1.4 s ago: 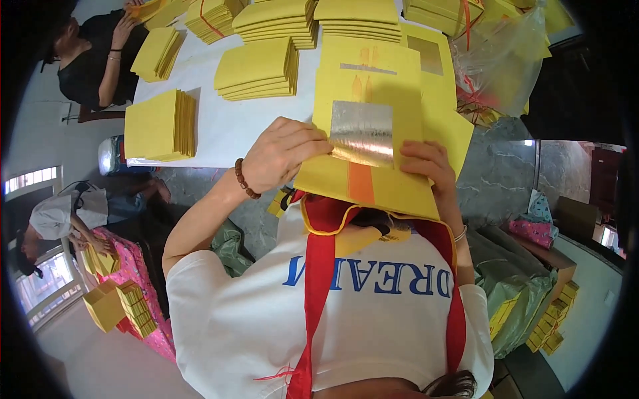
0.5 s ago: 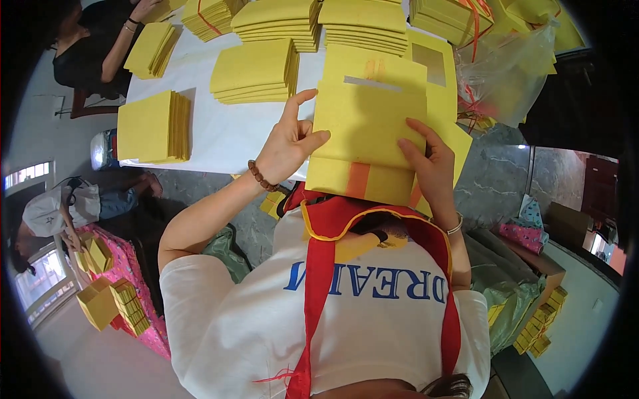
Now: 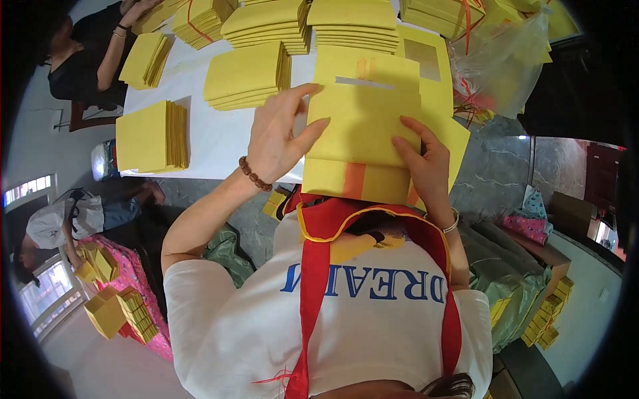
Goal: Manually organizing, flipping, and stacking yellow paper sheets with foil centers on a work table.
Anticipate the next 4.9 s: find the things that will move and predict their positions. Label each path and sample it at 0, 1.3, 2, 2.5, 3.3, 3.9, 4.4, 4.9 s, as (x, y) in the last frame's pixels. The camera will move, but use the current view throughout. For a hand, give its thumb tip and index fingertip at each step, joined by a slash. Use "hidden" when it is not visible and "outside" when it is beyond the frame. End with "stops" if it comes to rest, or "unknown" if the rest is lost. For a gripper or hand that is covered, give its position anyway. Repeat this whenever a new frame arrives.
folded yellow foil paper: (361, 138) (364, 136) (255, 48) (248, 64) (245, 63) (239, 66) stops
yellow sheets with silver foil: (366, 68) (366, 68) (366, 68) (366, 68) (366, 68) (366, 68) (366, 68) (375, 123)
yellow sheets with orange stripe: (449, 147) (449, 147) (449, 147) (449, 147) (449, 147) (431, 163) (445, 163) (445, 163)
left hand: (322, 126)/(317, 93) (363, 166)/(379, 133) (229, 73)/(246, 48) (231, 85)/(245, 64) (224, 98)/(243, 64) (305, 121)/(329, 102) (356, 140)/(373, 129) (387, 130)/(383, 127)
right hand: (396, 141)/(401, 121) (385, 194)/(390, 153) (411, 177)/(407, 149) (405, 172)/(404, 153) (475, 164)/(471, 151) (453, 170)/(456, 164) (432, 166)/(429, 151) (399, 181)/(410, 150)

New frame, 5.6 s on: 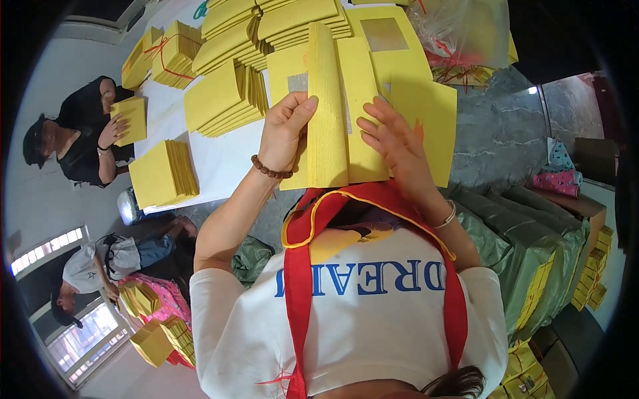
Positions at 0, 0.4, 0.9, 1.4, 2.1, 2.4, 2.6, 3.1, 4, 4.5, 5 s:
yellow sheets with silver foil: (326, 108) (304, 109) (319, 107) (323, 107) (323, 109) (321, 111) (322, 110) (324, 109) stops
left hand: (310, 103)/(318, 104) (281, 100)/(293, 98) (301, 95)/(312, 95) (307, 94)/(316, 95) (305, 93)/(317, 95) (305, 94)/(317, 93) (303, 94)/(318, 93) (304, 94)/(319, 93) stops
right hand: (378, 131)/(372, 104) (396, 114)/(378, 100) (398, 113)/(380, 96) (402, 125)/(392, 104) (395, 122)/(390, 99) (392, 126)/(389, 100) (386, 132)/(385, 103) (385, 131)/(380, 106) stops

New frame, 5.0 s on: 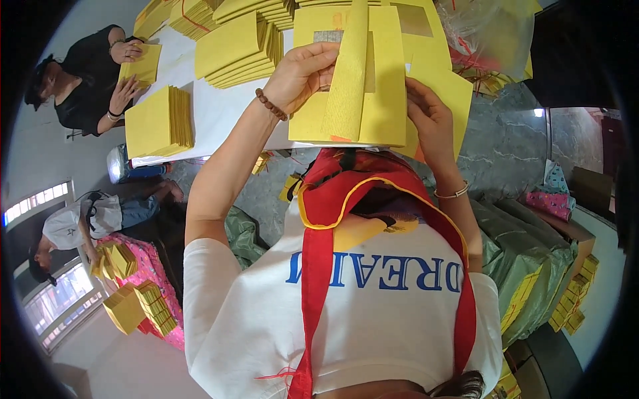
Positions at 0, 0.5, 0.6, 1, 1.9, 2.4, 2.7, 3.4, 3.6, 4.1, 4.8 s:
left hand: (333, 51)/(348, 50) (351, 70)/(368, 66) (352, 76)/(370, 68) (350, 127)/(360, 101) (306, 80)/(316, 84) (309, 60)/(325, 60) (347, 53)/(344, 47) (330, 57)/(340, 63) (332, 57)/(341, 62) (335, 58)/(346, 62) (324, 56)/(334, 60)
right hand: (405, 100)/(402, 79) (412, 94)/(409, 74) (403, 101)/(400, 79) (394, 110)/(385, 91) (415, 79)/(401, 67) (381, 63)/(377, 41) (343, 89)/(348, 54) (369, 73)/(367, 54) (372, 62)/(364, 49) (375, 62)/(367, 50) (381, 73)/(386, 43)

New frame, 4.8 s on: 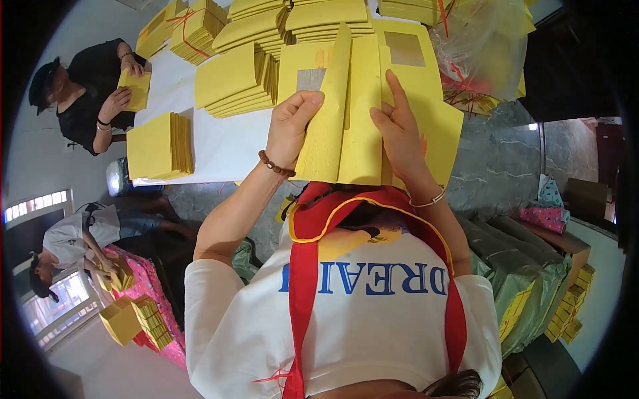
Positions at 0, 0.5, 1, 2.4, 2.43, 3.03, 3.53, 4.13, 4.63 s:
right hand: (372, 113)/(379, 80) (366, 112)/(357, 91) (366, 109)/(356, 95) (369, 105)/(360, 101) (368, 106)/(360, 102) (368, 105)/(365, 103) (373, 110)/(377, 83) (364, 113)/(357, 100) (364, 109)/(365, 96)

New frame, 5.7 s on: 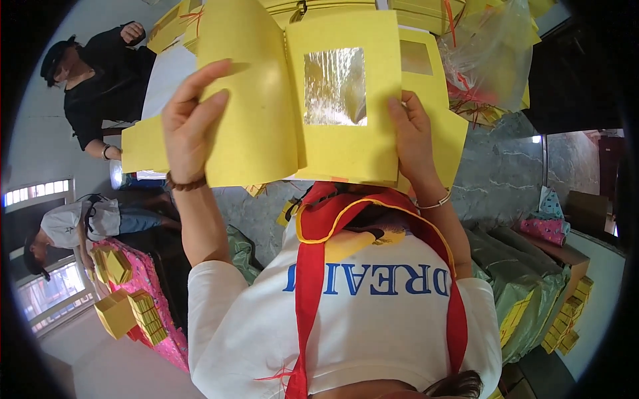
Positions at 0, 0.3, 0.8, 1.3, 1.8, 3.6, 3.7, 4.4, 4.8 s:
yellow sheets with silver foil: (250, 98) (234, 100) (264, 89) (310, 92) (272, 84) (360, 104) (362, 104) (364, 104) (369, 104)
yellow sheets with gold foil: (341, 95) (413, 61) (422, 61) (417, 60) (434, 60) stops
yellow sheets with orange stripe: (441, 145) (441, 145) (441, 145) (441, 145) (438, 142) (426, 99) (426, 101) (409, 101) (422, 104)
left hand: (222, 97)/(224, 66) (188, 102)/(184, 75) (221, 97)/(222, 70) (276, 102)/(282, 76) (257, 82)/(272, 53) (359, 118)/(377, 104) (364, 117)/(378, 104) (384, 116)/(385, 101) (394, 120)/(390, 108)
right hand: (390, 101)/(383, 94) (456, 76)/(457, 62) (446, 71)/(445, 61) (434, 62)/(436, 52) (456, 142)/(450, 144) (443, 107)/(415, 89) (437, 106)/(413, 87) (406, 107)/(397, 87) (408, 119)/(395, 100)

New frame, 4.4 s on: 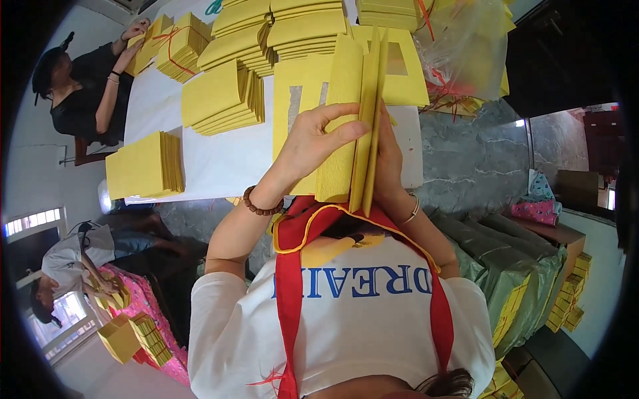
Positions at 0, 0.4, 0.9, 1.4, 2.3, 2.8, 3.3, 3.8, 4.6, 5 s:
yellow sheets with orange stripe: (370, 123) (384, 124) (380, 120) (377, 123) (387, 130) (382, 126) (379, 128) stops
left hand: (358, 126)/(359, 110) (368, 129)/(364, 116) (349, 122)/(343, 127) (356, 121)/(362, 111) (369, 138)/(367, 125) (365, 133)/(374, 109) (383, 145)/(374, 119) (369, 140)/(366, 128) (389, 144)/(375, 125) (384, 146)/(375, 124)
right hand: (380, 114)/(371, 93) (383, 125)/(369, 107) (425, 121)/(384, 104) (379, 126)/(386, 95) (413, 124)/(380, 101) (407, 122)/(376, 99) (413, 124)/(380, 96) (415, 125)/(382, 97) stops

